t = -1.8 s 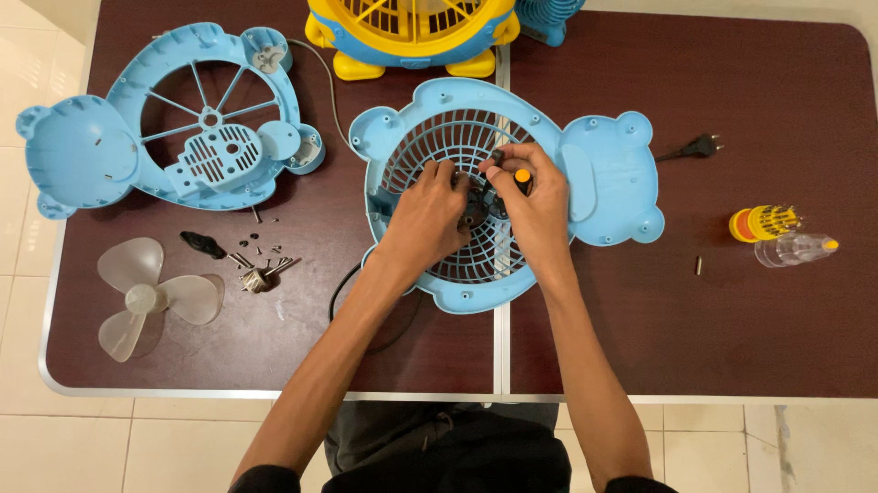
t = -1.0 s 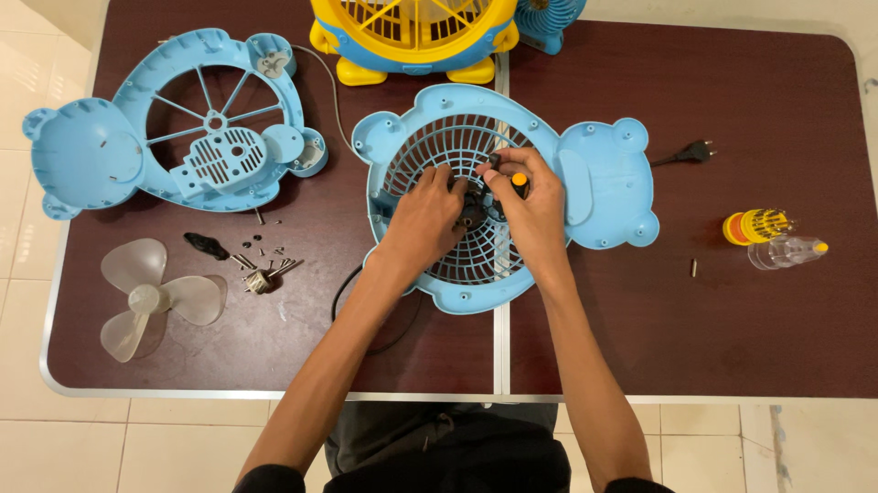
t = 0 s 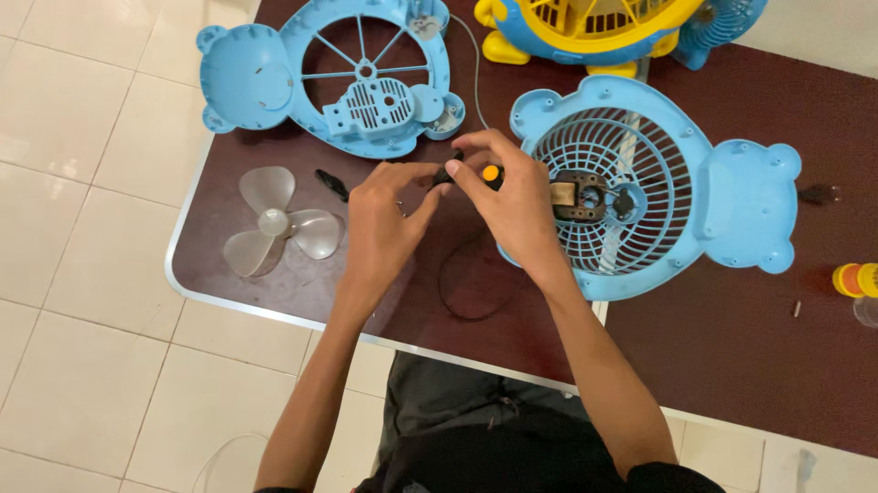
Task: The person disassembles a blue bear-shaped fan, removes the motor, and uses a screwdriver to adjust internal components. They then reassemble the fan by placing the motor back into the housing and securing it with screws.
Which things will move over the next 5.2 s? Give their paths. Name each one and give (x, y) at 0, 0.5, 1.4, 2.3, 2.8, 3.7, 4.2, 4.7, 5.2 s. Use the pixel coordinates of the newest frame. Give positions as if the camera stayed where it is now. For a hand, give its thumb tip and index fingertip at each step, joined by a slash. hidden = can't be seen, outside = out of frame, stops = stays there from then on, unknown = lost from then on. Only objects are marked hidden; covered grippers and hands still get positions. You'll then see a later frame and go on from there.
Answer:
orange and black screwdriver: (491, 175) (385, 187) hidden (557, 177) (655, 200) (683, 194) (665, 186) stops
black motor bearing bracket: (447, 170) (345, 193) (323, 206) stops
left hand: (442, 190)/(435, 166) (337, 201)/(333, 180) (315, 202)/(315, 190) (484, 172)/(485, 149) (586, 211)/(604, 185) (574, 235)/(594, 183) (576, 233)/(597, 177) stops
right hand: (450, 166)/(457, 144) (354, 190)/(366, 177) (336, 211)/(344, 200) (518, 156)/(527, 145) (623, 188)/(629, 177) (682, 161)/(684, 154) (654, 168)/(662, 176) stops

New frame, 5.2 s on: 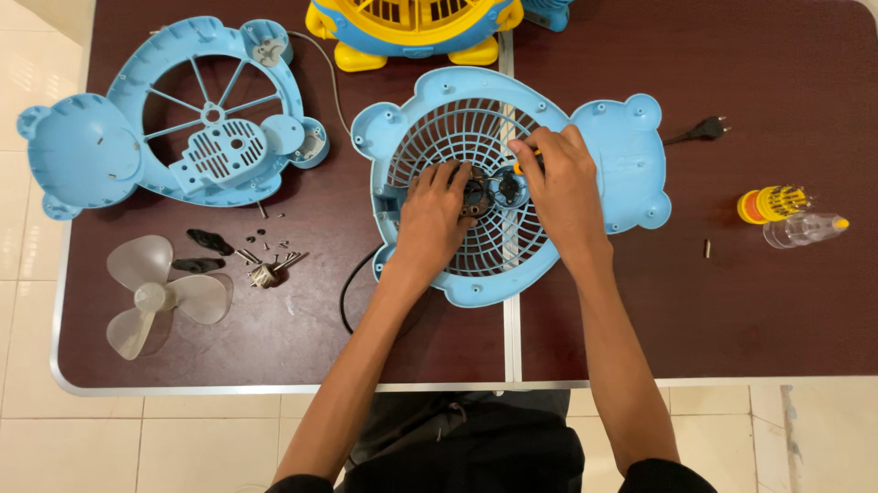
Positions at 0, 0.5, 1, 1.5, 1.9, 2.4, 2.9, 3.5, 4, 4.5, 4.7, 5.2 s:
orange and black screwdriver: (524, 164) (517, 167) (520, 164) (523, 161) (526, 158) (517, 157) (508, 156) (510, 160) (512, 164) (514, 167) (523, 166) hidden
right hand: (509, 145)/(524, 155) (503, 149)/(518, 154) (501, 168)/(522, 142) (506, 169)/(515, 155) (521, 170)/(535, 144) (514, 170)/(525, 144) (507, 164)/(522, 140) (500, 168)/(537, 144) (509, 170)/(513, 144) (514, 170)/(518, 140) (525, 172)/(536, 145) (506, 163)/(535, 141)

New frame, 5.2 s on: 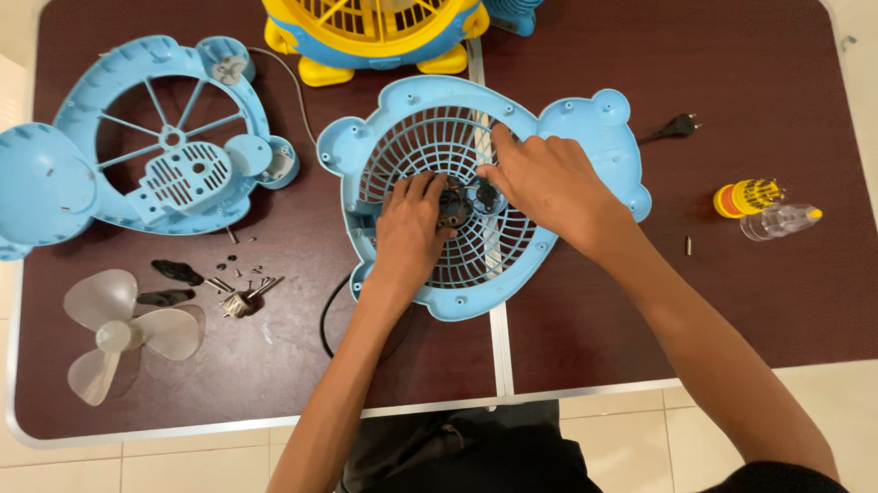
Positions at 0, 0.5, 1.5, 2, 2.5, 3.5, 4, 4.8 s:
right hand: (481, 172)/(508, 148) (486, 183)/(502, 152) (494, 178)/(485, 145) (498, 179)/(485, 144) (498, 173)/(491, 150) (491, 177)/(480, 137) (502, 181)/(486, 145) (499, 175)/(508, 148)

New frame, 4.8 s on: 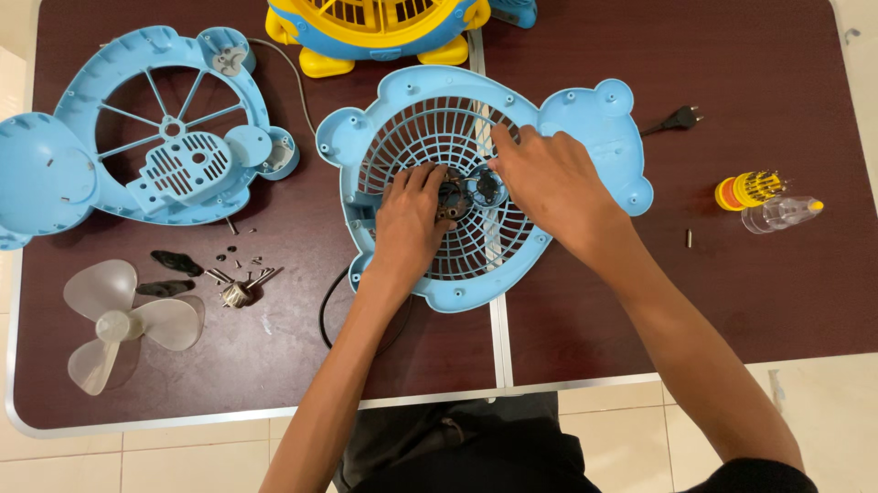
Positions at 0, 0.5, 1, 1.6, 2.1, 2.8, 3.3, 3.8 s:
orange and black screwdriver: hidden hidden hidden hidden (494, 164) (476, 133) (464, 163) (463, 163)
right hand: (498, 170)/(508, 143) (507, 170)/(488, 125) (496, 180)/(469, 147) (497, 174)/(496, 150) (512, 168)/(486, 134) (480, 132)/(483, 128) (487, 170)/(493, 163) (477, 178)/(489, 176)

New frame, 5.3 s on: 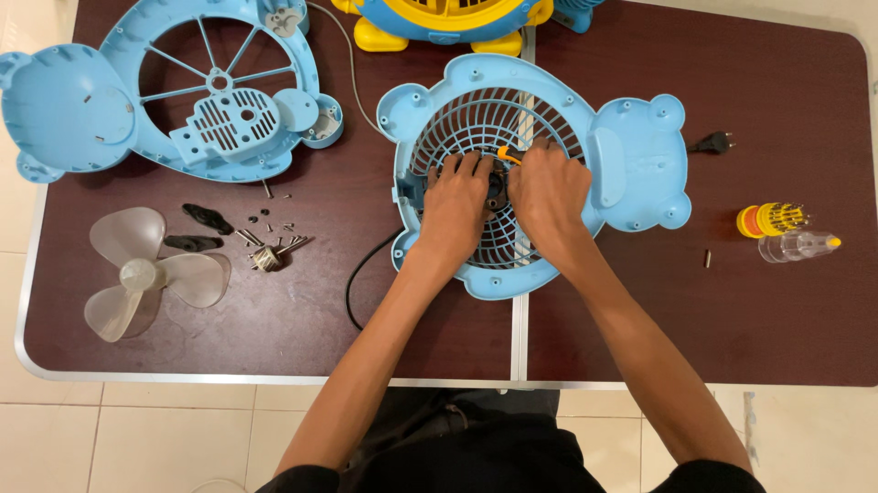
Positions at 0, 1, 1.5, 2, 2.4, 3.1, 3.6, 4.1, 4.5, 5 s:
orange and black screwdriver: (510, 155) (351, 170) (294, 195) (312, 200) (310, 197) (392, 164) (558, 169) (563, 182) (555, 182) (555, 182)
left hand: (484, 217)/(488, 158) (327, 200)/(321, 183) (263, 226)/(255, 219) (269, 227)/(269, 221) (267, 224)/(265, 217) (309, 201)/(308, 179) (470, 186)/(473, 159) (498, 219)/(500, 171) stops
right hand: (517, 169)/(536, 165) (342, 184)/(355, 170) (288, 208)/(299, 195) (310, 213)/(322, 199) (309, 208)/(321, 196) (380, 176)/(401, 158) (543, 168)/(559, 159) (538, 180)/(560, 184) (531, 182)/(556, 184) (530, 184)/(555, 186)

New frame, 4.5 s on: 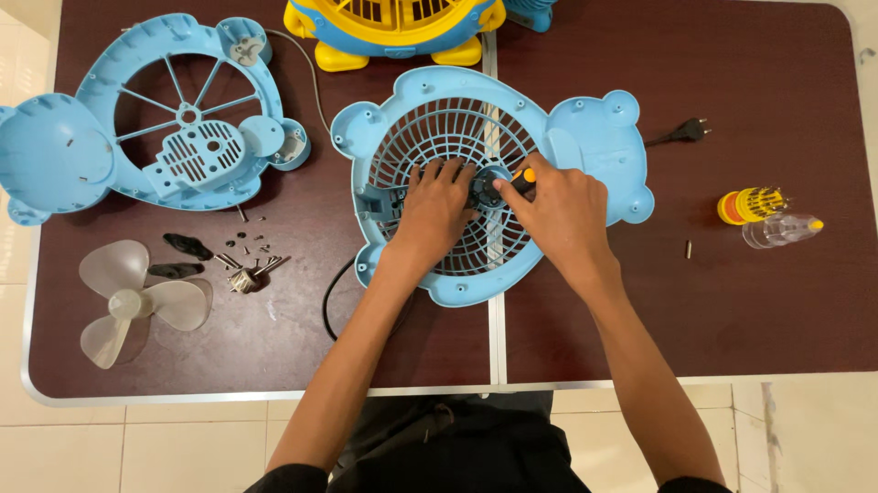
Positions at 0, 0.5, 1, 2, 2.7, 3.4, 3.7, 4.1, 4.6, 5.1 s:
orange and black screwdriver: (521, 181) (521, 181) (518, 191) (516, 190) (505, 193) stops
right hand: (497, 183)/(523, 183) (496, 185)/(522, 185) (492, 192)/(530, 203) (497, 190)/(533, 178) (505, 185)/(530, 180) (508, 193)/(522, 175) (513, 209)/(507, 180) (507, 201)/(505, 168) (511, 201)/(510, 169) (514, 196)/(509, 159)

